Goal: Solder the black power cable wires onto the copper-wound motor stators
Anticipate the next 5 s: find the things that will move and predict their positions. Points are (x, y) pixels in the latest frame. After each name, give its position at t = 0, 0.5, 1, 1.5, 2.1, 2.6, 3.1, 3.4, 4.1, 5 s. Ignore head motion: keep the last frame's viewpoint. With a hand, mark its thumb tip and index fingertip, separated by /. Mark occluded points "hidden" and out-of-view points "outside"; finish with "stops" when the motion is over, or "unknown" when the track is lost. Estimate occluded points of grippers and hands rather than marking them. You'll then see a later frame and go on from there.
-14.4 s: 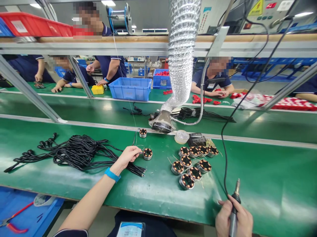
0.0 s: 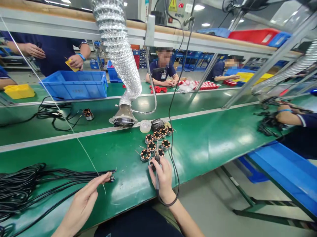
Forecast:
soldering iron: (157, 170) (159, 161) (163, 148) (146, 151) (136, 156) (140, 155) (139, 155) (140, 155) (128, 151) (126, 150)
copper-wound motor stator: (145, 155) (145, 155) (144, 147) (143, 146) (130, 153) (131, 153) (132, 153) (132, 153) (123, 152) (119, 149)
black power cable: hidden hidden hidden (21, 174) (21, 174) (15, 176) (24, 165) (30, 158) (39, 156) (39, 156)
copper-wound motor stator: (153, 163) (156, 156) (159, 147) stops
left hand: (99, 187)/(109, 174) (129, 168)/(137, 163) (142, 153)/(143, 149) (101, 170)/(106, 170) outside/(17, 168) outside/(9, 171) unknown
right hand: (153, 166)/(152, 159) (156, 160)/(155, 153) (159, 151)/(158, 144) (142, 151)/(140, 144) (132, 157)/(130, 150) (133, 156)/(135, 147) (133, 156)/(134, 148) (134, 156)/(134, 148) (125, 155)/(121, 148) (119, 154)/(118, 145)

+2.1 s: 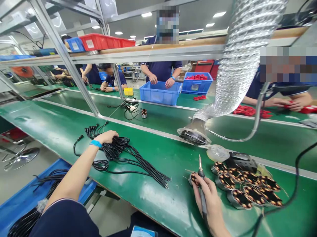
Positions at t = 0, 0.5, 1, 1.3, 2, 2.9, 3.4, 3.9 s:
soldering iron: (202, 188) (207, 190) (205, 189) (206, 190) (193, 174) (189, 171) stops
copper-wound motor stator: (195, 179) (196, 179) (196, 179) (196, 179) (187, 171) (183, 166) stops
black power cable: (119, 142) (117, 141) (122, 138) (126, 135) stops
right hand: (195, 184)/(195, 175) (198, 185)/(202, 176) (196, 184)/(200, 175) (197, 185)/(200, 176) (186, 176)/(185, 166) (180, 170)/(182, 161) stops

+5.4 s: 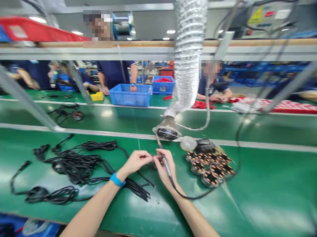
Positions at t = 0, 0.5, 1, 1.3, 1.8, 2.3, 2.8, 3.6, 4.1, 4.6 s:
soldering iron: (164, 159) (161, 155) (157, 152) (159, 164) (169, 162) (172, 167) (173, 164) (160, 158) (158, 160) (164, 161)
left hand: (154, 158)/(153, 162) (155, 165)/(154, 161) (154, 162)/(152, 161) (150, 160)/(150, 163) (149, 155)/(150, 157) (150, 154)/(150, 157) (150, 155)/(150, 158) stops

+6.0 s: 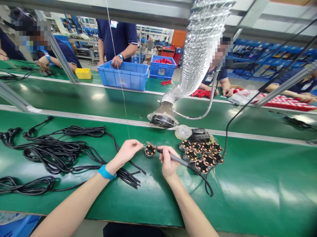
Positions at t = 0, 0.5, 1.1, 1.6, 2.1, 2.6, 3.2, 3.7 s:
soldering iron: (169, 155) (151, 150) (152, 153) (155, 152) (157, 152) (173, 166) (174, 164) (175, 165)
right hand: (165, 148)/(158, 149) (148, 148)/(144, 138) (148, 151)/(144, 143) (150, 150)/(148, 143) (151, 150)/(151, 142) (164, 156)/(157, 159) (166, 154)/(158, 157) (167, 154)/(158, 156)

